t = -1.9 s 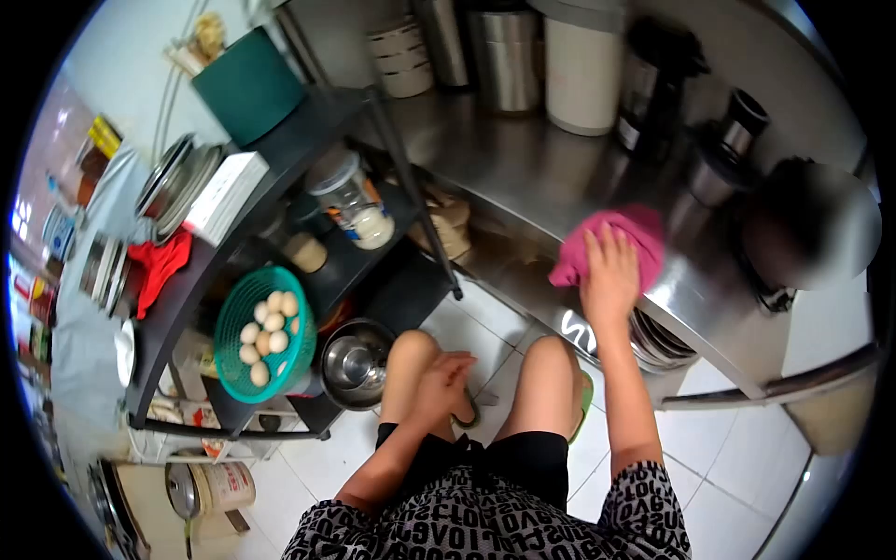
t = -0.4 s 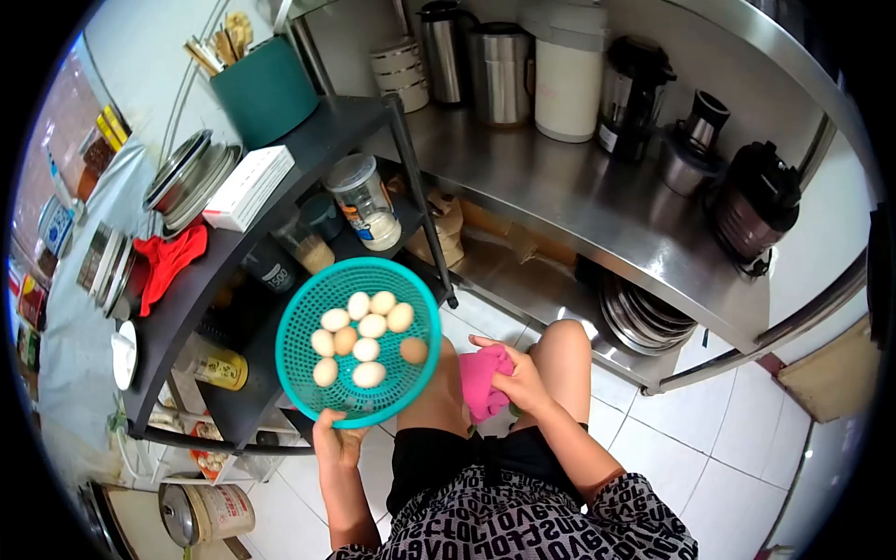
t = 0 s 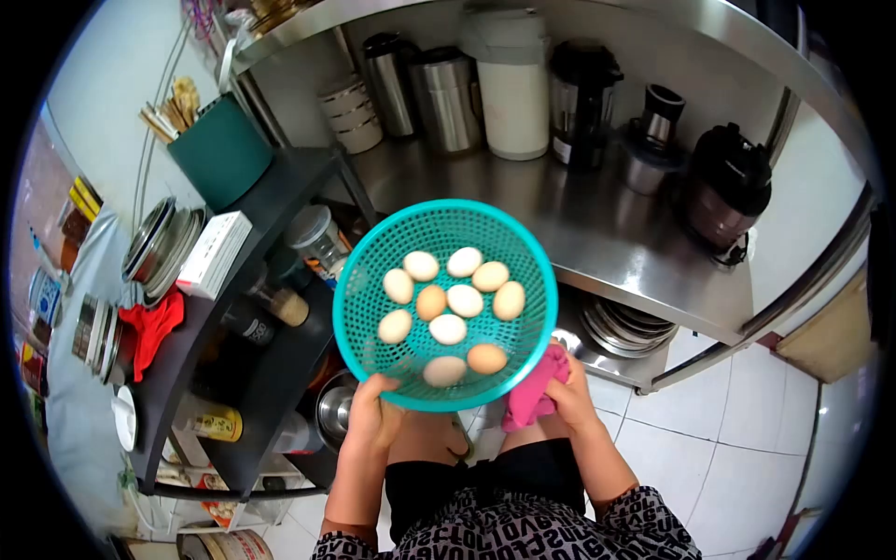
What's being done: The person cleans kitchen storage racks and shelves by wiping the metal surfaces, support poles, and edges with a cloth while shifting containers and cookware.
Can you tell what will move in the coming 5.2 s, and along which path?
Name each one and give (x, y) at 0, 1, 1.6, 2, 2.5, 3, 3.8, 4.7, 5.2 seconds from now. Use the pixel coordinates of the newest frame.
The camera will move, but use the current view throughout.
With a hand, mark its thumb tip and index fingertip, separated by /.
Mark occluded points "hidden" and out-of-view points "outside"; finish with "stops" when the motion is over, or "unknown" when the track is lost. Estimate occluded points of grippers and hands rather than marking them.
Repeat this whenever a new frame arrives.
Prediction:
pink cloth: (535, 389) (616, 304) (600, 341) (513, 356) (440, 410) (404, 338) (307, 321) (294, 382) (335, 280)
teal basket of eggs: (445, 304) (577, 215) stops
labeled jar of white powder: (321, 244) (321, 244) (321, 244) (321, 244) (321, 244) (321, 244) (272, 312) (227, 363) (227, 363)
clear jar of tan grains: (280, 298) (280, 298) (280, 298) (280, 298) (280, 298) (280, 298) (263, 345) (219, 404) (222, 387)
left hand: (393, 380)/(399, 346) (533, 233)/(535, 234) (357, 261)/(342, 253) (324, 372)/(320, 367) (262, 477)/(258, 474) (249, 388)/(245, 384) (274, 341)/(252, 342) (245, 404)/(216, 431) (275, 349)/(265, 339)
right hand: (533, 376)/(535, 334) (634, 275)/(635, 262) (614, 328)/(619, 312) (524, 346)/(521, 324) (445, 398)/(434, 376) (394, 323)/(396, 291) (298, 317)/(296, 284) (286, 372)/(281, 349) (317, 245)/(322, 233)

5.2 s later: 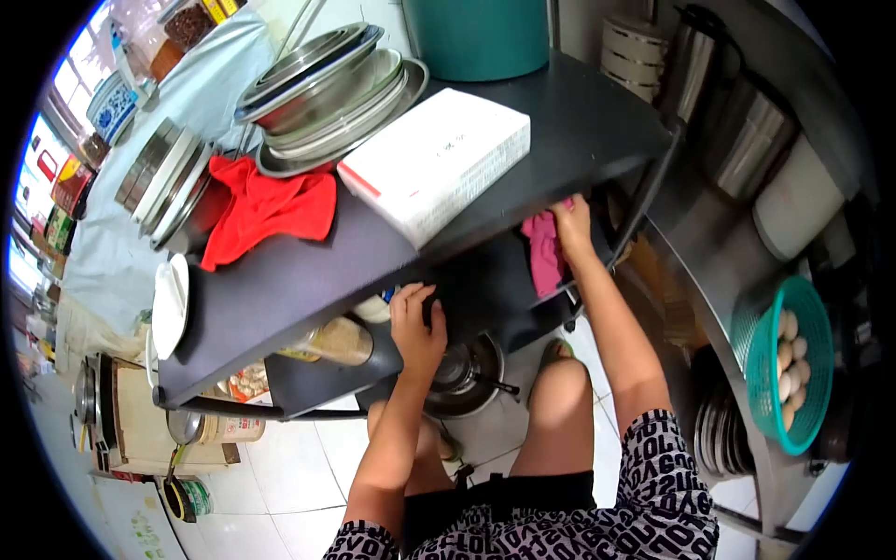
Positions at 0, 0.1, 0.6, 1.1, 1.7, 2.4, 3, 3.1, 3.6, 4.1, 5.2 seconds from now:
pink cloth: (545, 249) (550, 239) hidden hidden (512, 243) (466, 286) (467, 277) (474, 257) hidden hidden (495, 334)
clear jar of tan grains: (336, 340) (336, 340) (336, 340) (336, 340) (336, 340) (306, 336) (302, 359) stops
beige canister: hidden hidden hidden hidden hidden (425, 234) (414, 249) stops
left hand: (434, 304)/(430, 287) (451, 265)/(446, 249) (448, 260)/(445, 242) (439, 305)/(430, 284) (398, 336)/(337, 358) (333, 334)/(268, 350) (337, 381)/(295, 396) (368, 384)/(330, 389) (393, 375)/(371, 359) (392, 371)/(367, 354) (505, 265)/(432, 234)
right hand: (547, 197)/(556, 183) (557, 169)/(559, 162) (537, 159)/(547, 153) (522, 165)/(533, 156) (496, 199)/(504, 187) (442, 257)/(453, 223) (467, 228)/(461, 234) (484, 202)/(491, 197) (492, 184)/(500, 165) (480, 196)/(492, 177) (495, 343)/(504, 307)

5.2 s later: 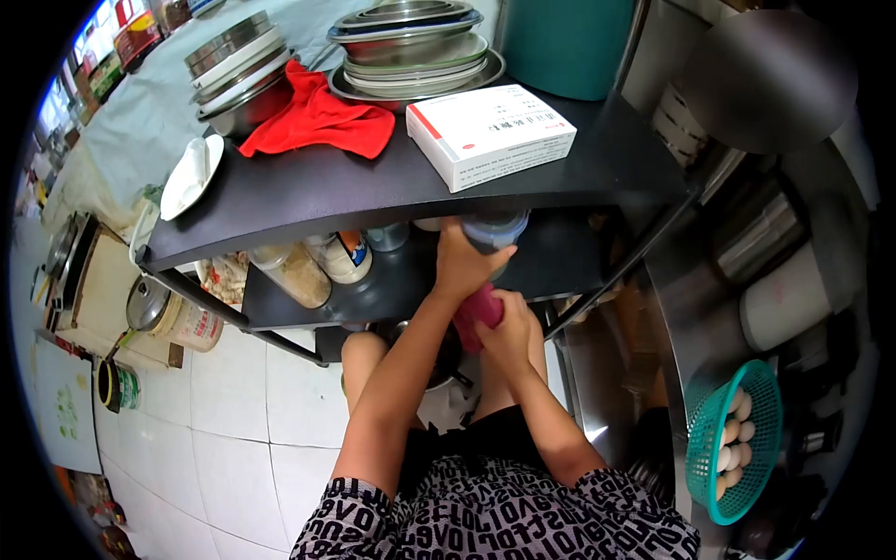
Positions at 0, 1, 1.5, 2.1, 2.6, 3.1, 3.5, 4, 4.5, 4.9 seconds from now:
pink cloth: (477, 314) (430, 355) (447, 336) (374, 376) (355, 402) (317, 413) (331, 396) (330, 405) (393, 354) (340, 420)
clear container of green beans: (493, 231) (415, 380) (412, 369) (342, 397) (331, 422) (373, 388) (352, 390) (375, 381) (354, 400) (385, 395)
left hand: (510, 252)/(457, 201) (447, 398)/(382, 360) (444, 395)/(378, 358) (333, 419)/(291, 402) (262, 453)/(275, 415) (357, 423)/(311, 395) (363, 424)/(314, 401) (369, 422)/(311, 398) (359, 438)/(302, 391) (362, 440)/(324, 403)
right hand: (474, 322)/(494, 293) (445, 366)/(441, 331) (457, 336)/(444, 306) (384, 378)/(366, 350) (370, 411)/(352, 384) (336, 424)/(311, 392) (338, 407)/(329, 376) (340, 422)/(325, 389) (403, 367)/(399, 339) (355, 437)/(333, 412)

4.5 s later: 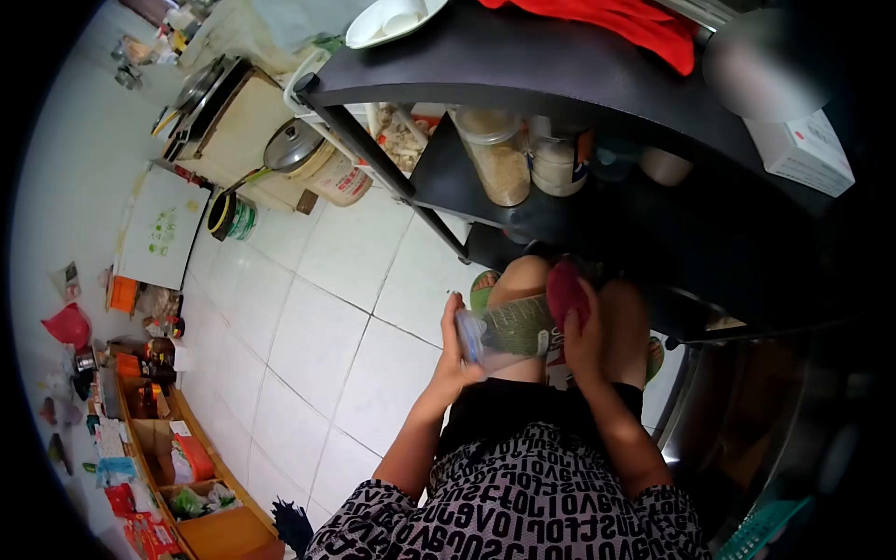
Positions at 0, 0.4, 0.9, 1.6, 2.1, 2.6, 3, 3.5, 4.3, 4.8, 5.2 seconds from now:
pink cloth: (566, 294) (485, 348) (489, 350) (501, 343) (720, 265) (665, 214) (763, 284) (761, 282) (760, 286) (759, 288) (749, 339)
clear container of green beans: (510, 330) (541, 336) (546, 334) (551, 340) (524, 356) (546, 359) (547, 357) (556, 354) (564, 346) (591, 352) (733, 269)
left hand: (497, 376)/(452, 294) (494, 376)/(467, 315) (503, 399)/(470, 333) (500, 414)/(481, 335) (504, 404)/(484, 333) (536, 403)/(530, 329) (540, 402)/(527, 323) (546, 390)/(550, 319) (554, 370)/(563, 299) (592, 410)/(604, 331) (743, 309)/(778, 230)
right hand: (569, 313)/(579, 281) (491, 371)/(484, 337) (500, 369)/(491, 336) (486, 377)/(491, 346) (724, 280)/(727, 274) (667, 219)/(665, 206) (766, 268)/(770, 261) (764, 294)/(776, 282) (750, 214)/(755, 204) (744, 326)/(753, 303) (756, 349)/(765, 333)

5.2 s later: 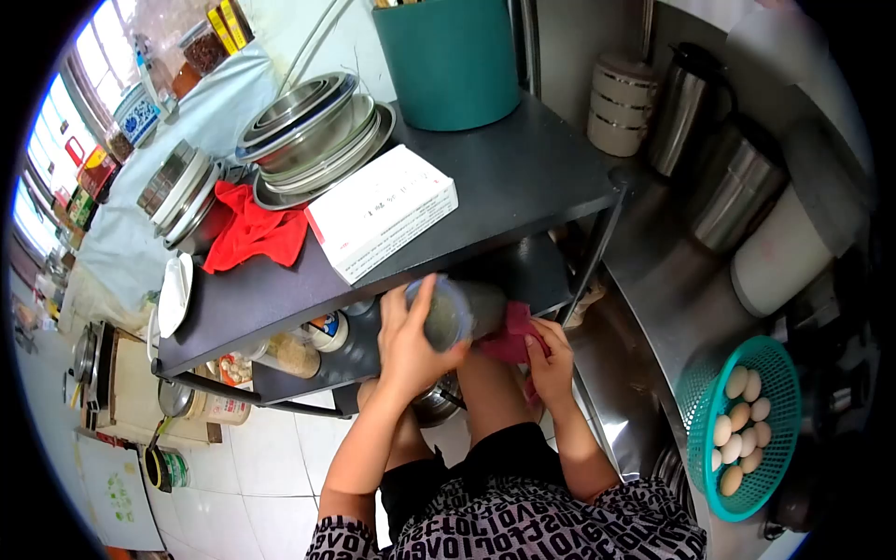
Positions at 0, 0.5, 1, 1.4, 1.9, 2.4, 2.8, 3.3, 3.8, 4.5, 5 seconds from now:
pink cloth: (515, 339) (542, 344) (539, 287) (407, 179) (467, 257) (557, 371) (601, 292) (596, 156) (459, 192) (553, 140) (566, 147)
white medicine box: (382, 211) (382, 211) (382, 211) (365, 213) (353, 250) (715, 330) (706, 339) stops
clear container of green beans: (455, 312) (507, 256) stops
left hand: (455, 343)/(432, 277) (502, 233)/(479, 210) (361, 273)/(310, 234) (368, 270)/(308, 201) (364, 324)/(275, 256) (695, 387)/(702, 298) (552, 310)/(556, 273) (252, 255)/(237, 239) (271, 259)/(253, 241) (284, 262)/(265, 245) (278, 265)/(265, 250)
right hand: (529, 339)/(529, 322) (552, 343)/(554, 328) (576, 300)/(570, 277) (407, 168)/(416, 161) (483, 254)/(485, 229) (576, 365)/(577, 356) (625, 294)/(635, 269) (520, 142)/(538, 123) (478, 238)/(473, 209) (559, 155)/(576, 155) (564, 144)/(583, 144)

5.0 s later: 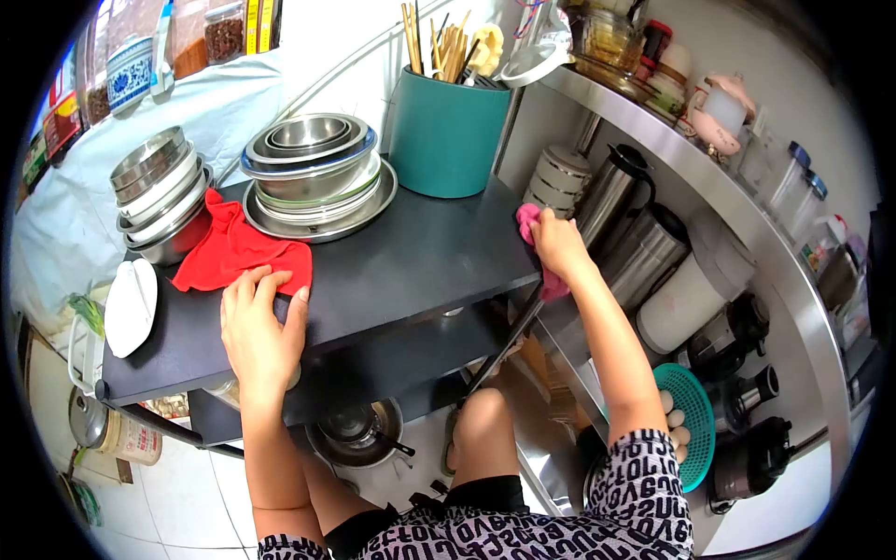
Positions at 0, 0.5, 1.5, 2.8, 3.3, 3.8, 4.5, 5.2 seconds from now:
pink cloth: (532, 227) (513, 262) (380, 283) (521, 250) stops
red cloth: (242, 252) (242, 252) (232, 259) (486, 375) (655, 352) (460, 403) (429, 396) (468, 430)
left hand: (298, 296)/(282, 278) (300, 293)/(283, 280) (293, 291)/(285, 296) (514, 399)/(525, 387) (627, 366)/(654, 338) (427, 365)/(431, 343) (379, 400)/(345, 367) (432, 439)/(426, 412)
right hand: (531, 225)/(543, 226) (505, 266)/(520, 257) (338, 314)/(321, 298) (486, 258)/(490, 247) (486, 255)/(488, 246) (523, 331)/(525, 311) (491, 386)/(483, 361) (484, 406)/(487, 396)

